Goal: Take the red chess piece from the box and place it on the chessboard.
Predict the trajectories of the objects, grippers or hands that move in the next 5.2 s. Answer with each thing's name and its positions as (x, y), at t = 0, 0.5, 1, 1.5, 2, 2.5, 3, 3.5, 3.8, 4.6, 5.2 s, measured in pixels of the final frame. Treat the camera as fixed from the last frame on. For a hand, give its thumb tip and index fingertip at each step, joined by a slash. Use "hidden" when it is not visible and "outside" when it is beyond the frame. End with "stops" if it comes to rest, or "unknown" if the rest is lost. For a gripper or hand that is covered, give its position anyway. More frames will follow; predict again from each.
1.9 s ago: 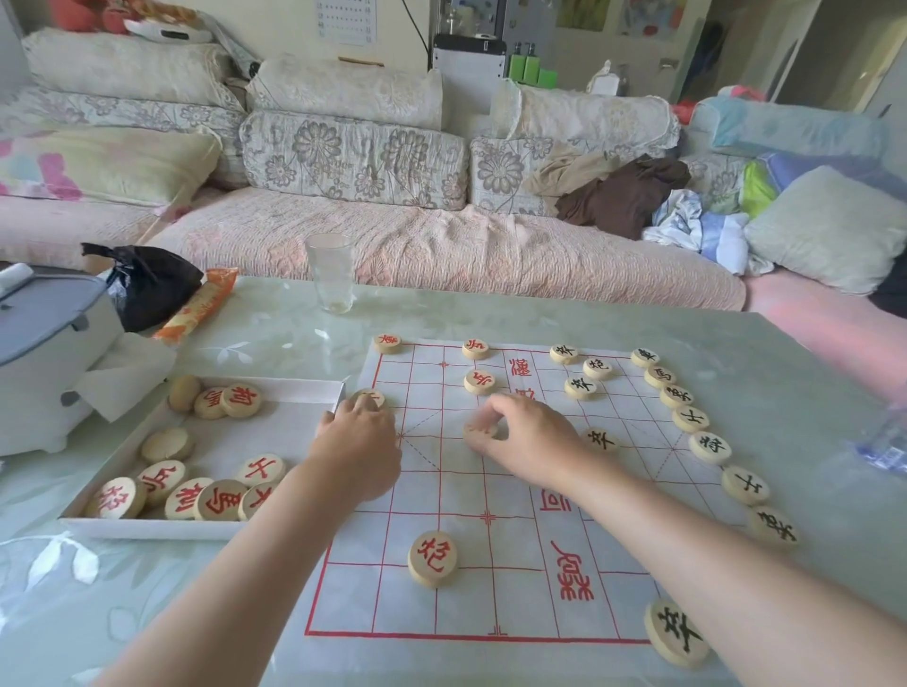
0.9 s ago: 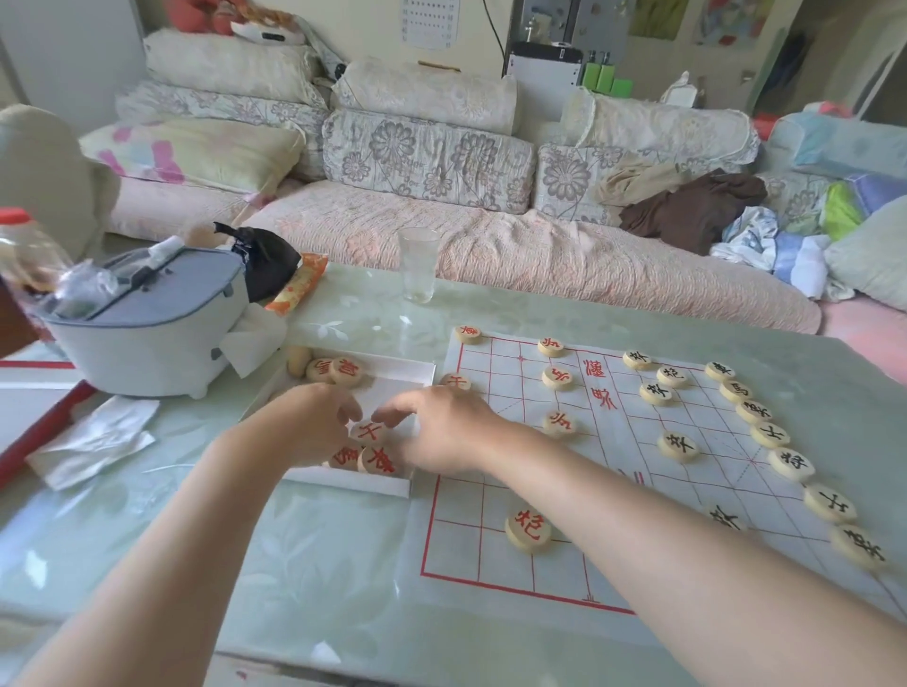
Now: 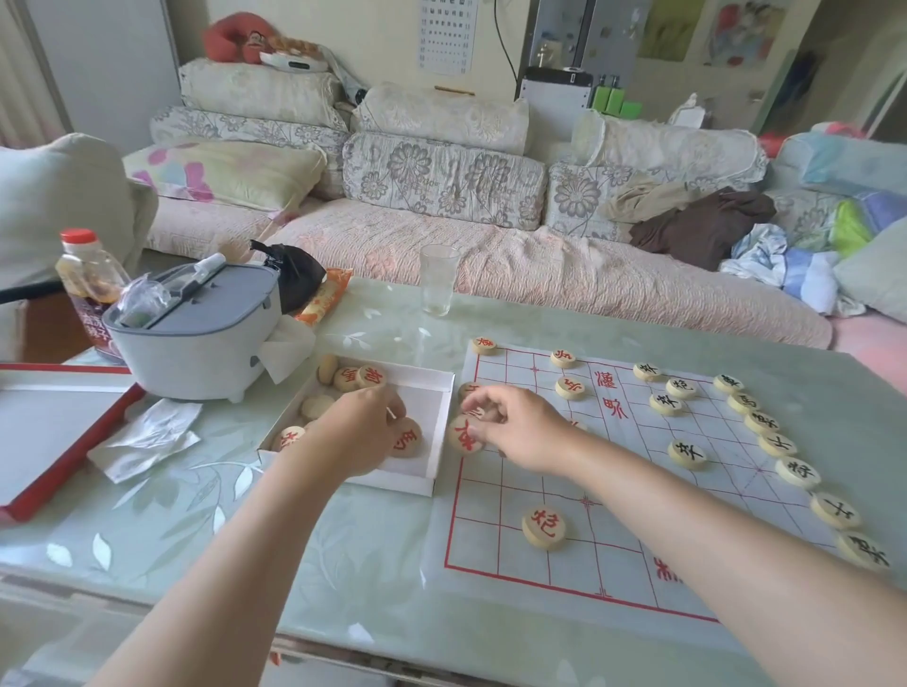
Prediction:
red chariot chess piece: (466, 435) (503, 478) (462, 524) (453, 561) stops
red horse chess piece: (402, 438) (455, 440) (449, 439) (448, 452) (463, 493) (453, 511) stops
red advisor chess piece: (397, 437) (397, 437) (397, 437) (397, 437) (397, 437) (397, 437) (395, 438) (406, 423) (464, 409) (465, 445) (470, 444)
red horse chess piece: (348, 449) (348, 449) (348, 449) (348, 449) (348, 449) (348, 449) (348, 449) (348, 449) (367, 451) (425, 424) (477, 427)
left hand: (399, 415)/(402, 412) (454, 424)/(466, 423) (448, 421)/(457, 419) (446, 440)/(446, 434) (419, 467)/(425, 452) (389, 450)/(404, 445) (324, 424)/(348, 415) (348, 432)/(352, 417) (359, 435)/(370, 426) (418, 417)/(426, 401) (473, 408)/(470, 411)
right hand: (471, 426)/(462, 411) (488, 498)/(484, 458) (458, 550)/(467, 508) (463, 491)/(470, 467) (461, 515)/(468, 489) (445, 489)/(447, 494) (400, 437)/(374, 415) (397, 438)/(394, 403) (456, 424)/(459, 394) (454, 447)/(463, 441) (471, 446)/(481, 418)

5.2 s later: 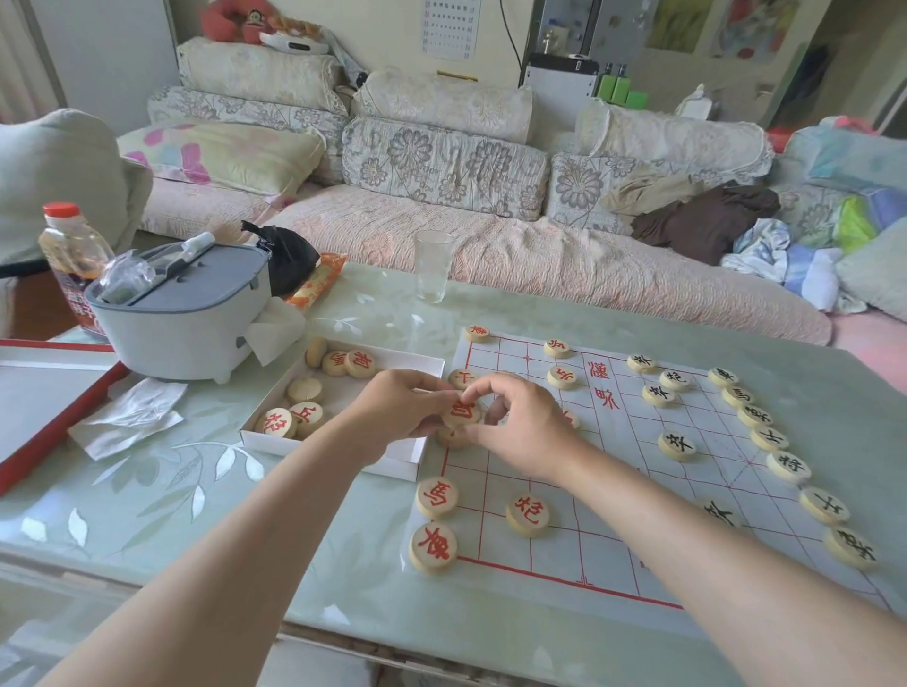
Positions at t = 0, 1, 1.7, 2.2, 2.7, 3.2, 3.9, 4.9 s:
red horse chess piece: (462, 412) (470, 358) stops
red soldier chess piece: (306, 415) (306, 415) (313, 418) (318, 419) (370, 402) (513, 422) (582, 489) (579, 490)
red cannon chess piece: (276, 424) (276, 424) (284, 424) (289, 424) (334, 407) (452, 407) (539, 461) (554, 426)
left hand: (458, 394)/(456, 396) (460, 410)/(448, 380) (297, 382)/(312, 375) (270, 410)/(289, 400) (337, 389)/(335, 384) (457, 398)/(469, 396) (542, 493)/(548, 441) (523, 417)/(522, 400)
right hand: (456, 431)/(466, 404) (462, 359)/(472, 357) (338, 396)/(319, 379) (308, 433)/(301, 399) (358, 410)/(360, 384) (497, 428)/(504, 404) (575, 487)/(578, 472) (537, 431)/(549, 421)

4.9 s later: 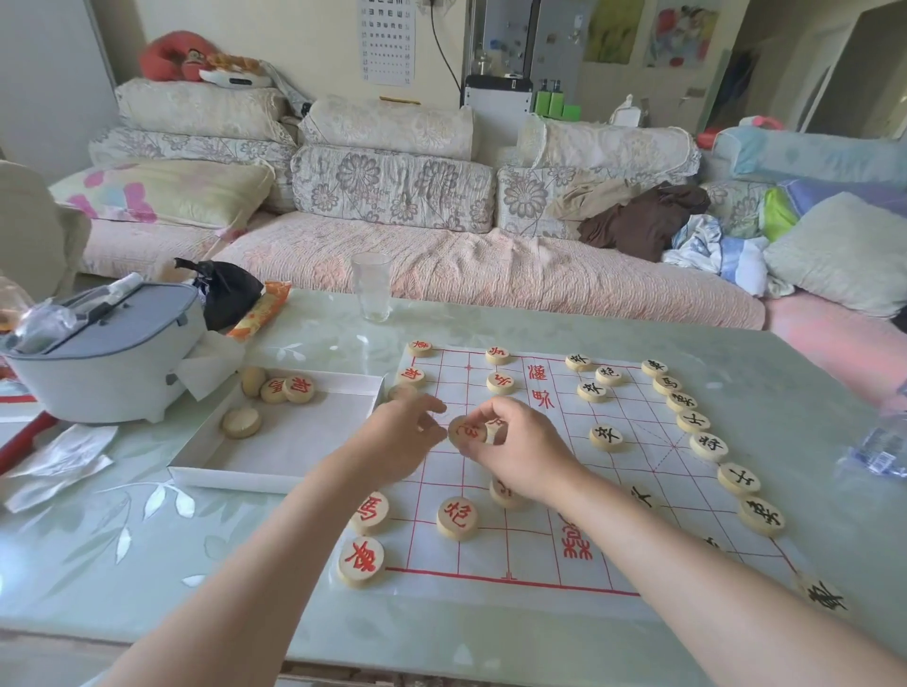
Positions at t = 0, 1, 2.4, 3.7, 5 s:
red cannon chess piece: (469, 431) (469, 363) stops
red elephant chess piece: (299, 388) (299, 388) (312, 409) (382, 474) (382, 474)
red soldier chess piece: (241, 422) (241, 422) hidden (342, 415) (384, 403)
left hand: (446, 425)/(446, 408) (411, 410)/(422, 394) (284, 402)/(299, 401) (348, 443)/(347, 398) (291, 418)/(290, 382)
right hand: (456, 437)/(469, 427) (460, 359)/(467, 362) (294, 414)/(298, 399) (378, 444)/(371, 442) (367, 413)/(376, 397)

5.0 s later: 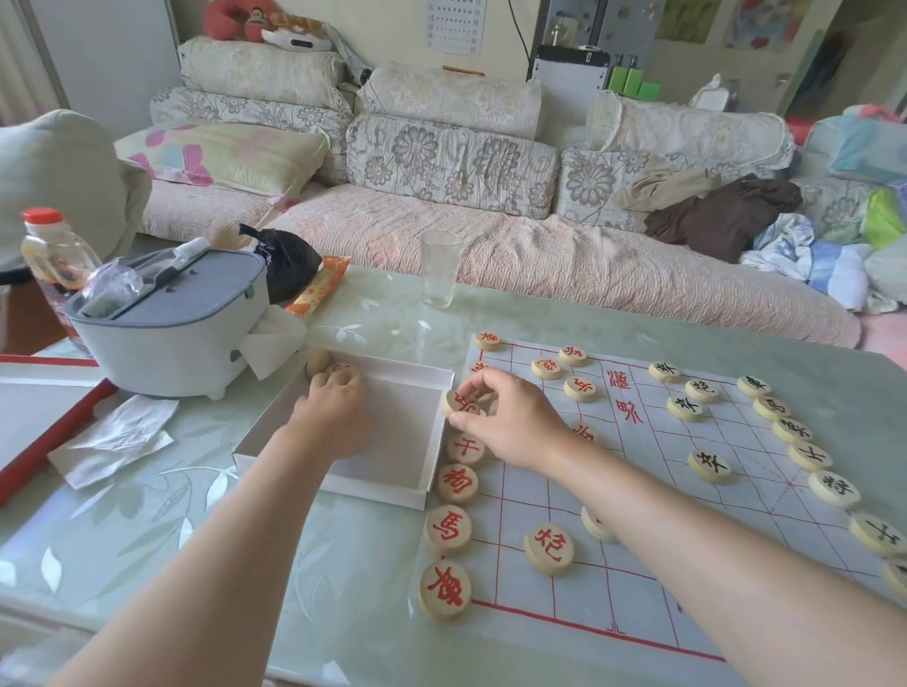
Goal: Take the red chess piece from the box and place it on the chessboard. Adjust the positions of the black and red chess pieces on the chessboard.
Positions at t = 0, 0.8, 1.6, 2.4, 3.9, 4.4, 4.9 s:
red soldier chess piece: (462, 404) (608, 530) (616, 617) stops
red elephant chess piece: (340, 373) (509, 429) (587, 497) (561, 451) hidden (484, 370) (484, 370)
black horse chess piece: (317, 363) (317, 363) (317, 363) (317, 363) (382, 398) (510, 408) (679, 482)
left hand: (358, 409)/(357, 368) (528, 445)/(519, 407) (597, 537)/(609, 477) (562, 431)/(557, 437) (374, 386)/(383, 362) (522, 413)/(515, 391) (707, 479)/(689, 476)
right hand: (449, 415)/(458, 397) (598, 558)/(601, 520) (621, 526)/(622, 518) (550, 468)/(567, 429) (466, 358)/(449, 362) (527, 419)/(525, 393) (711, 514)/(725, 486)

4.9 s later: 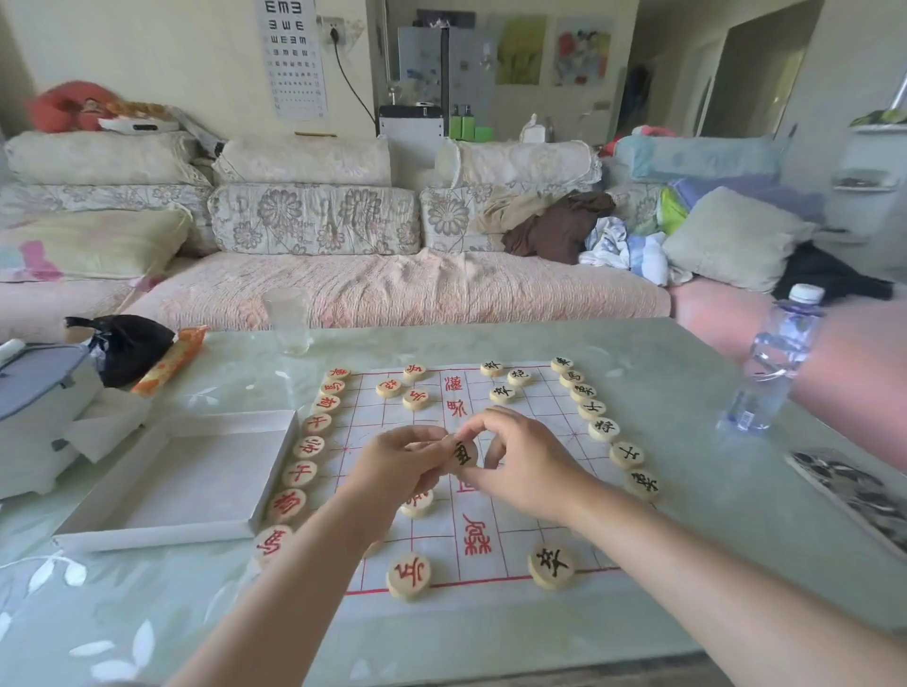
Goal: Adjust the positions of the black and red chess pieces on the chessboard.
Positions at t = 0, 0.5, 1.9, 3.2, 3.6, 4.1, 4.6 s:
black horse chess piece: (462, 455) (646, 477) (668, 515) stops
left hand: (453, 445)/(450, 447) (598, 480)/(609, 464) (412, 510)/(432, 498) (392, 582)/(404, 548) (406, 594)/(408, 547) (394, 554)/(394, 512) (406, 505)/(411, 473)
right hand: (451, 470)/(459, 447) (627, 482)/(641, 468) (452, 552)/(444, 524) (413, 597)/(397, 550) (415, 606)/(408, 555) (410, 519)/(412, 489) (402, 507)/(407, 479)

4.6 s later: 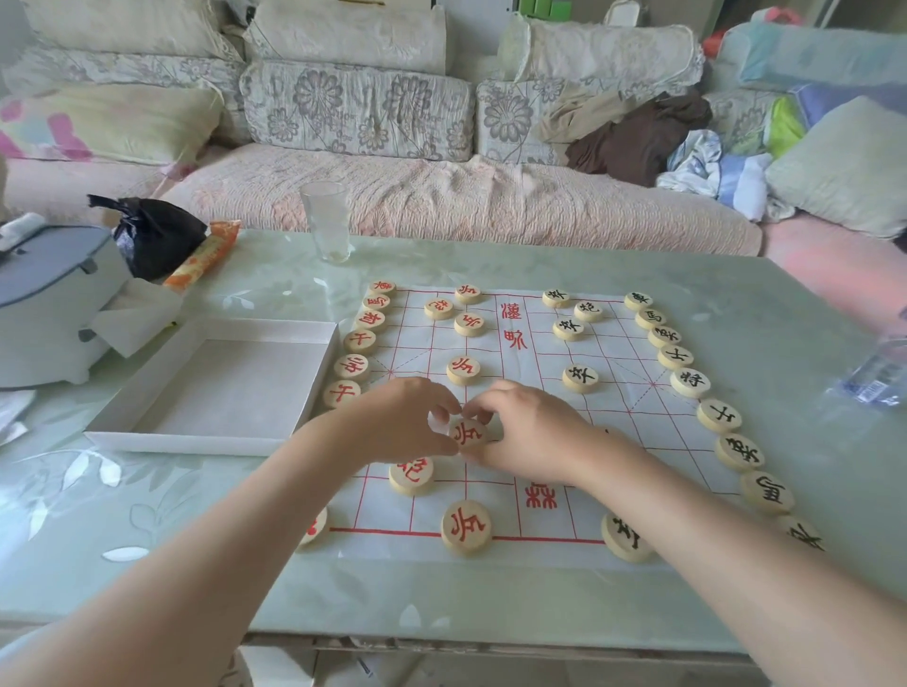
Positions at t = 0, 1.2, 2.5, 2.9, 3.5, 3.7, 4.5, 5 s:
red chariot chess piece: (313, 524) (313, 524) (313, 524) (313, 524) (313, 524) (313, 524) (295, 522) (295, 526)
left hand: (459, 443)/(464, 408) (444, 375)/(459, 339) (425, 390)/(430, 378) (391, 464)/(392, 431) (410, 482)/(410, 442) (400, 470)/(401, 430) (269, 541)/(282, 494) (260, 484)/(270, 453)
right hand: (455, 446)/(460, 414) (447, 370)/(462, 356) (434, 405)/(426, 385) (423, 476)/(384, 438) (401, 487)/(406, 453) (398, 482)/(398, 433) (278, 543)/(297, 493) (302, 480)/(315, 455)

